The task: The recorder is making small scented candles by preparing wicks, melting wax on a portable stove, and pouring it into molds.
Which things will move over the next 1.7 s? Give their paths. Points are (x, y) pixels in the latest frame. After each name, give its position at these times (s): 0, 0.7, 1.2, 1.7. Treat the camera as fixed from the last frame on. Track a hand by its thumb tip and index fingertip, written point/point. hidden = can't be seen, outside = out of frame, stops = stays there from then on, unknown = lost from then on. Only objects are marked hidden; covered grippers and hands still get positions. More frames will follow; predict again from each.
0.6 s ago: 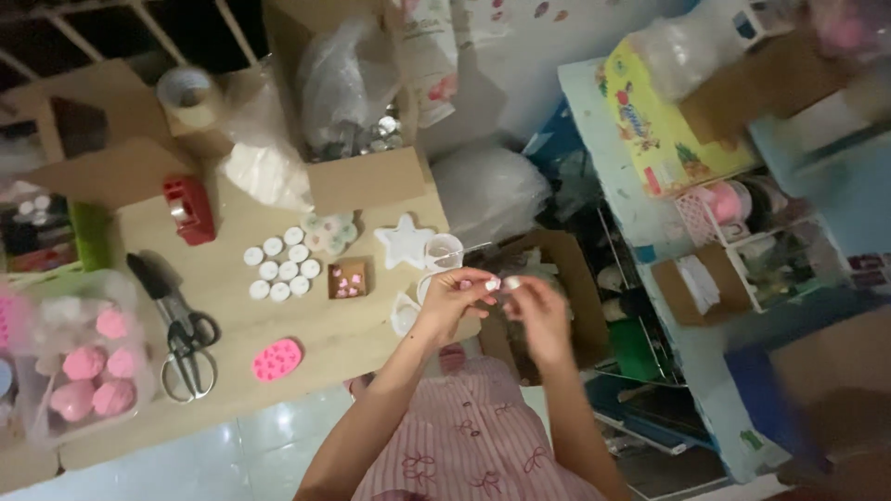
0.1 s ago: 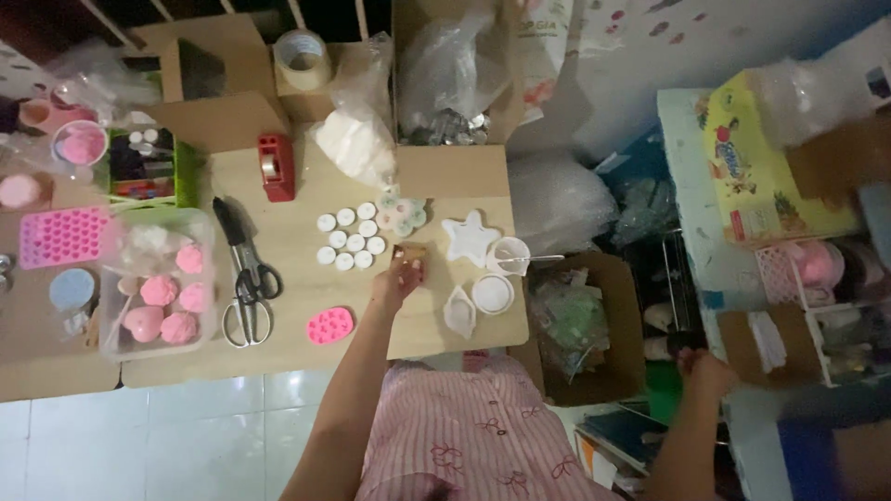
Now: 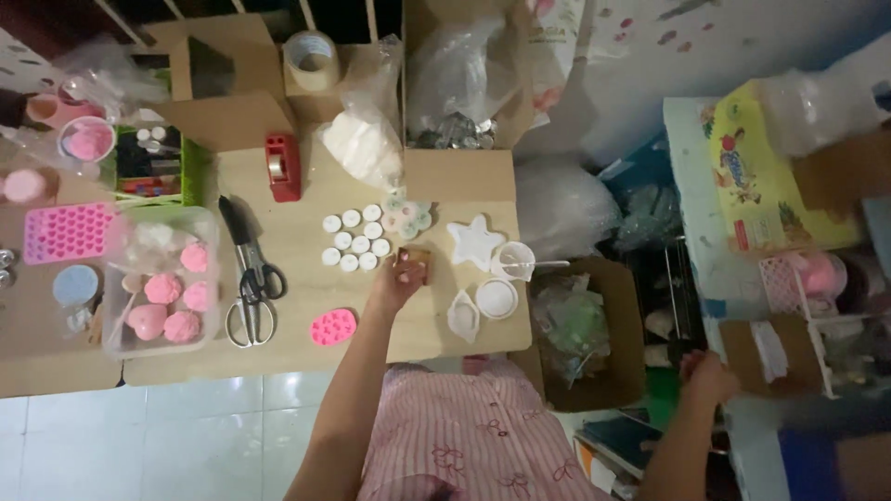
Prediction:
left hand: (395, 251)/(413, 257) (379, 244)/(422, 248) (384, 273)/(390, 261) (405, 284)/(411, 277)
right hand: (699, 348)/(704, 353) (410, 287)/(412, 266) (406, 278)/(404, 271) (421, 290)/(416, 287)

